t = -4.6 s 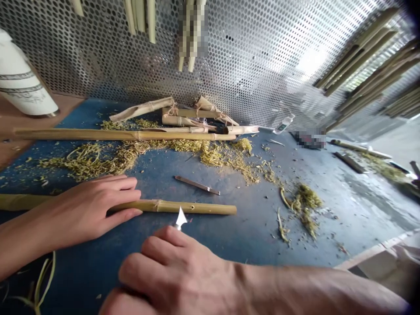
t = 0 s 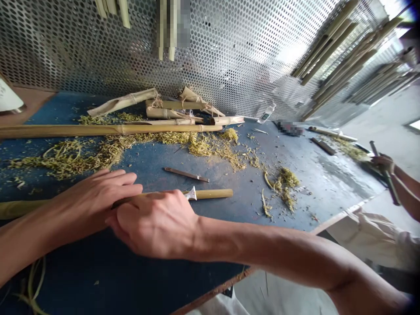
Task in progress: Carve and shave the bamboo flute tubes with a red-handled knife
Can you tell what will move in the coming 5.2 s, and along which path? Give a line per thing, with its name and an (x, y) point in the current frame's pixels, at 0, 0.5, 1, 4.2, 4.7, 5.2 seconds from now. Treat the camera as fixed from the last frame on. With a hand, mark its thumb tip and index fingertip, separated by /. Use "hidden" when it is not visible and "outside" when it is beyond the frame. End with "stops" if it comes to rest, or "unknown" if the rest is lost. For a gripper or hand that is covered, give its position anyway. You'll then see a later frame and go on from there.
green bamboo flute tube with holes: (118, 202) (119, 202) (121, 201) hidden (129, 206) (117, 205)
red-handled carving knife: (188, 195) (186, 197) (179, 201) (216, 172) (216, 171) (221, 173)
right hand: (91, 229)/(115, 225) (100, 228)/(118, 230) (96, 230)/(124, 228) (194, 186)/(206, 183) (195, 180)/(207, 178) (200, 176)/(216, 183)

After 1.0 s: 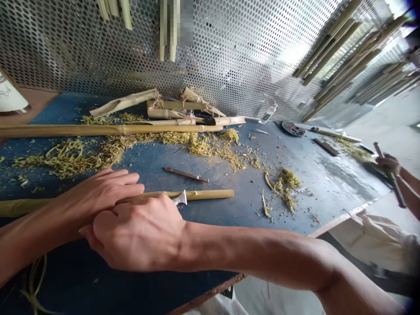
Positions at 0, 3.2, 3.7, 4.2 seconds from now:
green bamboo flute tube with holes: (119, 201) hidden (128, 206) (115, 205)
red-handled carving knife: (178, 200) (214, 171) (215, 170) (220, 173)
right hand: (94, 230)/(122, 228) (192, 186)/(205, 182) (194, 179)/(206, 178) (199, 176)/(215, 183)

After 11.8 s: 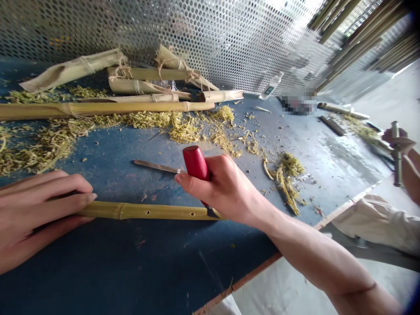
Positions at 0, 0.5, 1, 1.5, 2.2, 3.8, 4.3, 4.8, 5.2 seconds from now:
green bamboo flute tube with holes: hidden hidden (97, 200) (95, 202) hidden (91, 167) (99, 166) (116, 174) (129, 183)
red-handled carving knife: (199, 173) (224, 152) (222, 155) (203, 168) (206, 167) (245, 115) (185, 183) (202, 134) (195, 127)
slim flat metal tool: (161, 167) (161, 167) (161, 167) (161, 167) (161, 167) (161, 167) (158, 180) (180, 135) (174, 141)
right hand: (163, 184)/(212, 189) (201, 129)/(212, 158) (196, 137)/(212, 167) (186, 184)/(195, 185) (200, 174)/(200, 176) (229, 120)/(246, 127) (193, 188)/(188, 193) (200, 141)/(205, 144) (181, 132)/(198, 135)

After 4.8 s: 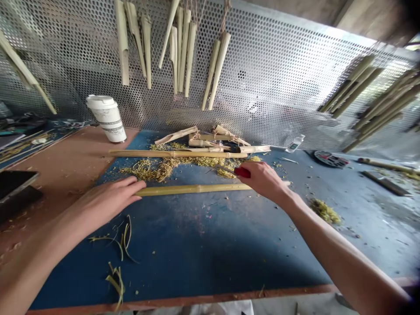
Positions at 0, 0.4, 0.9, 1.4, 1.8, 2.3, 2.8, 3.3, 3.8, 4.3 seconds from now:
green bamboo flute tube with holes: (187, 189) (196, 195) (196, 190) (201, 191) (198, 190) (199, 192) (194, 183) (196, 187) (190, 181) (186, 163)
red-handled carving knife: (243, 172) (239, 168) (273, 155) (268, 157) (263, 160) (256, 186) (241, 180) (219, 194) (214, 205) (216, 200)
left hand: (143, 194)/(146, 185) (154, 204)/(157, 196) (142, 198)/(140, 192) (137, 200)/(139, 193) (137, 199)/(137, 193) unknown
right hand: (241, 176)/(245, 179) (230, 170)/(240, 173) (258, 153)/(264, 161) (254, 157)/(260, 163) (249, 161)/(256, 166) (252, 191)/(252, 186) (238, 181)/(233, 178) (221, 198)/(212, 184) (214, 206)/(205, 199) (215, 200)/(209, 197)

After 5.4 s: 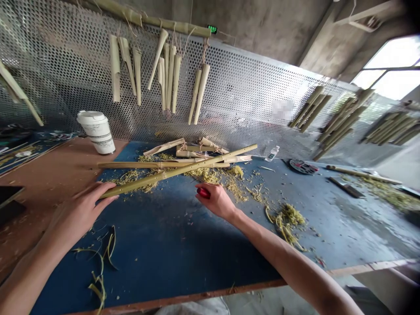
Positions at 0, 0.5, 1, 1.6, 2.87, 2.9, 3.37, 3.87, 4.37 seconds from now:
green bamboo flute tube with holes: (178, 171) (202, 174) (211, 207) (180, 196) hidden hidden hidden (162, 194) (142, 195)
red-handled carving knife: (204, 192) (195, 208) (231, 233) (223, 214) hidden hidden hidden (232, 203) (210, 214)
left hand: (116, 191)/(116, 189) (178, 247)/(190, 227) (171, 258)/(178, 227) (155, 235)/(163, 226) unknown
right hand: (197, 196)/(194, 189) (176, 212)/(185, 202) (220, 240)/(221, 237) (219, 221)/(217, 219) unknown

